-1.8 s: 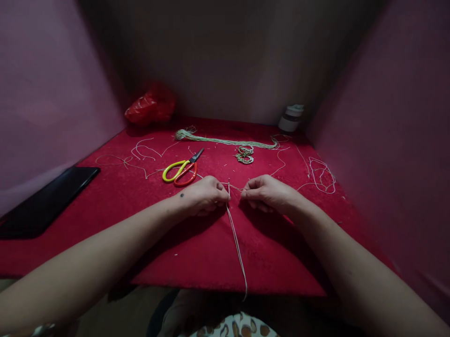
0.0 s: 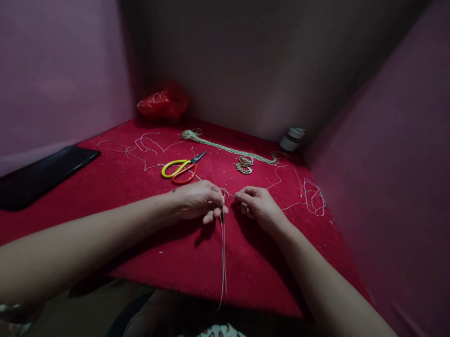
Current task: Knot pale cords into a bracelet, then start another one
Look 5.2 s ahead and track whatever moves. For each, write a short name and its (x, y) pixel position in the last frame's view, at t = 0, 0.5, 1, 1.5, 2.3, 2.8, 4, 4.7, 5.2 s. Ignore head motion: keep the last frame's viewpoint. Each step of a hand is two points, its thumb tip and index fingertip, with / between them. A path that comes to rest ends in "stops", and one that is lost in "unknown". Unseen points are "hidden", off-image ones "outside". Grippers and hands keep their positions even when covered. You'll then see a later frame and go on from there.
left hand: (225, 206)/(226, 208) (220, 198)/(228, 202) (226, 212)/(234, 211) (231, 209)/(236, 206) (194, 175)/(193, 178) (177, 159)/(173, 167) (220, 193)/(228, 193) (225, 219)/(226, 223) (220, 218)/(221, 224)
right hand: (235, 194)/(238, 202) (235, 193)/(240, 201) (235, 193)/(240, 202) (236, 193)/(235, 199) (240, 198)/(238, 202) (240, 194)/(241, 197) (232, 193)/(234, 199) (242, 190)/(245, 193) (306, 166)/(312, 170)

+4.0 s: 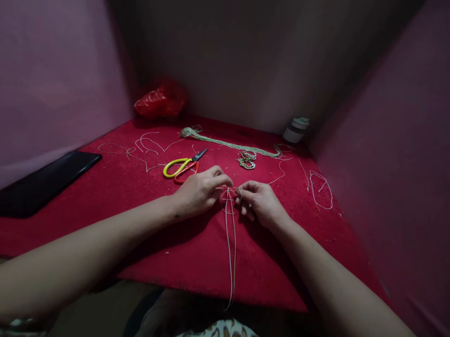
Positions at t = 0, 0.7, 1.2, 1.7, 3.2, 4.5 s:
left hand: (223, 190)/(231, 189) (229, 217)/(231, 220) (225, 215)/(225, 221) (222, 216)/(222, 222) (225, 193)/(219, 195) (224, 193)/(220, 195)
right hand: (235, 190)/(238, 196) (246, 186)/(249, 189) (312, 157)/(319, 162) (336, 163)/(336, 162) (278, 167)/(276, 168) (236, 191)/(234, 194)

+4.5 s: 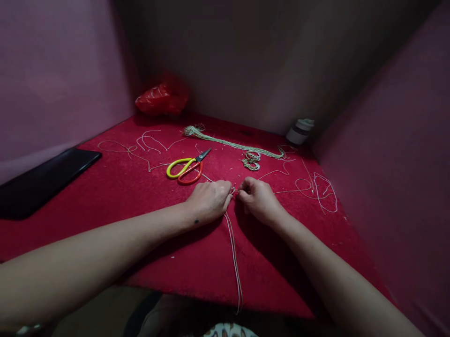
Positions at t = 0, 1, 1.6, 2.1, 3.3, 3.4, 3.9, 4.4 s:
left hand: (230, 194)/(225, 196) (227, 194)/(226, 196) (227, 194)/(226, 196) (231, 197)/(227, 199) (242, 204)/(244, 202) (247, 211)/(254, 207) (220, 192)/(214, 197) (209, 190)/(206, 190)
right hand: (242, 193)/(240, 196) (241, 190)/(238, 193) (243, 190)/(238, 192) (240, 192)/(240, 196) (247, 188)/(250, 192) (246, 188)/(248, 193) (249, 190)/(255, 193) (251, 189)/(253, 188)

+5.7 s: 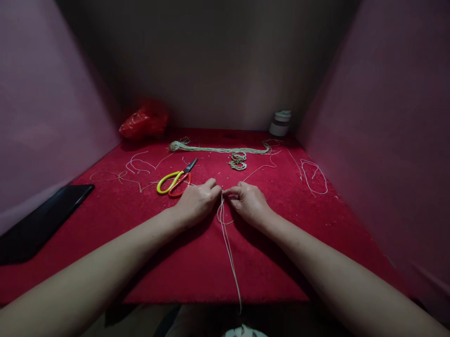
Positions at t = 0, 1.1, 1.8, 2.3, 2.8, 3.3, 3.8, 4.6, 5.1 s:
left hand: (217, 194)/(214, 196) (223, 197)/(213, 202) (219, 208)/(215, 208) (219, 209)/(216, 208) (218, 208)/(216, 208) (221, 208)/(216, 210) (221, 196)/(215, 199) (220, 196)/(217, 199) (223, 196)/(218, 202)
right hand: (231, 197)/(222, 194) (236, 189)/(234, 191) (273, 164)/(275, 163) (301, 155)/(299, 154) (299, 156)/(309, 156) (322, 142)/(321, 144) (233, 193)/(231, 196) (235, 189)/(231, 190) (234, 194)/(232, 197)

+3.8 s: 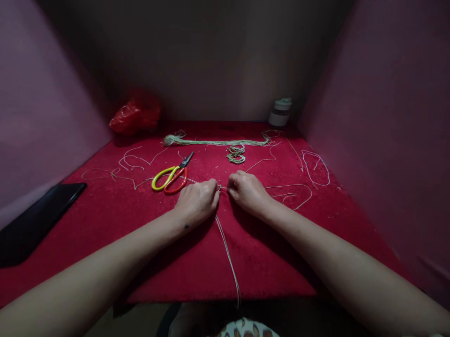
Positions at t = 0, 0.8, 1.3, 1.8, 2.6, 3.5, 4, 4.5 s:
left hand: (218, 191)/(213, 194) (217, 191)/(216, 194) (220, 191)/(216, 197) (220, 195)/(222, 196) (227, 202)/(230, 198) (162, 170)/(156, 173) (155, 168)/(148, 172) (138, 156)/(135, 157)
right hand: (232, 188)/(229, 190) (234, 183)/(229, 185) (232, 189)/(231, 191) (232, 192)/(231, 197) (219, 190)/(223, 194) (229, 188)/(234, 192) stops

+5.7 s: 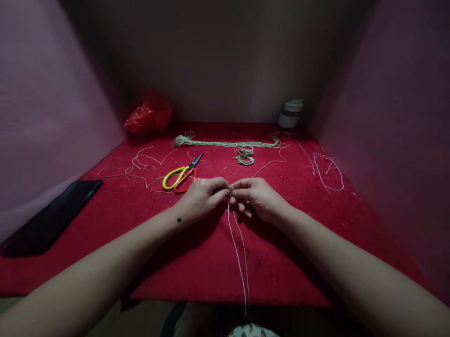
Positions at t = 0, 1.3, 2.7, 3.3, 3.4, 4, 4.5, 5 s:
left hand: (229, 191)/(232, 195) (227, 190)/(226, 193) (226, 217)/(233, 219) (226, 218)/(234, 221) (225, 218)/(233, 223) (223, 218)/(233, 223) (230, 219)/(235, 222) (229, 195)/(223, 197)
right hand: (232, 195)/(229, 193) (231, 195)/(229, 190) (239, 190)/(240, 190) (276, 157)/(279, 158) (279, 156)/(282, 157) (323, 141)/(327, 145) (303, 160)/(309, 159) (244, 189)/(245, 192)

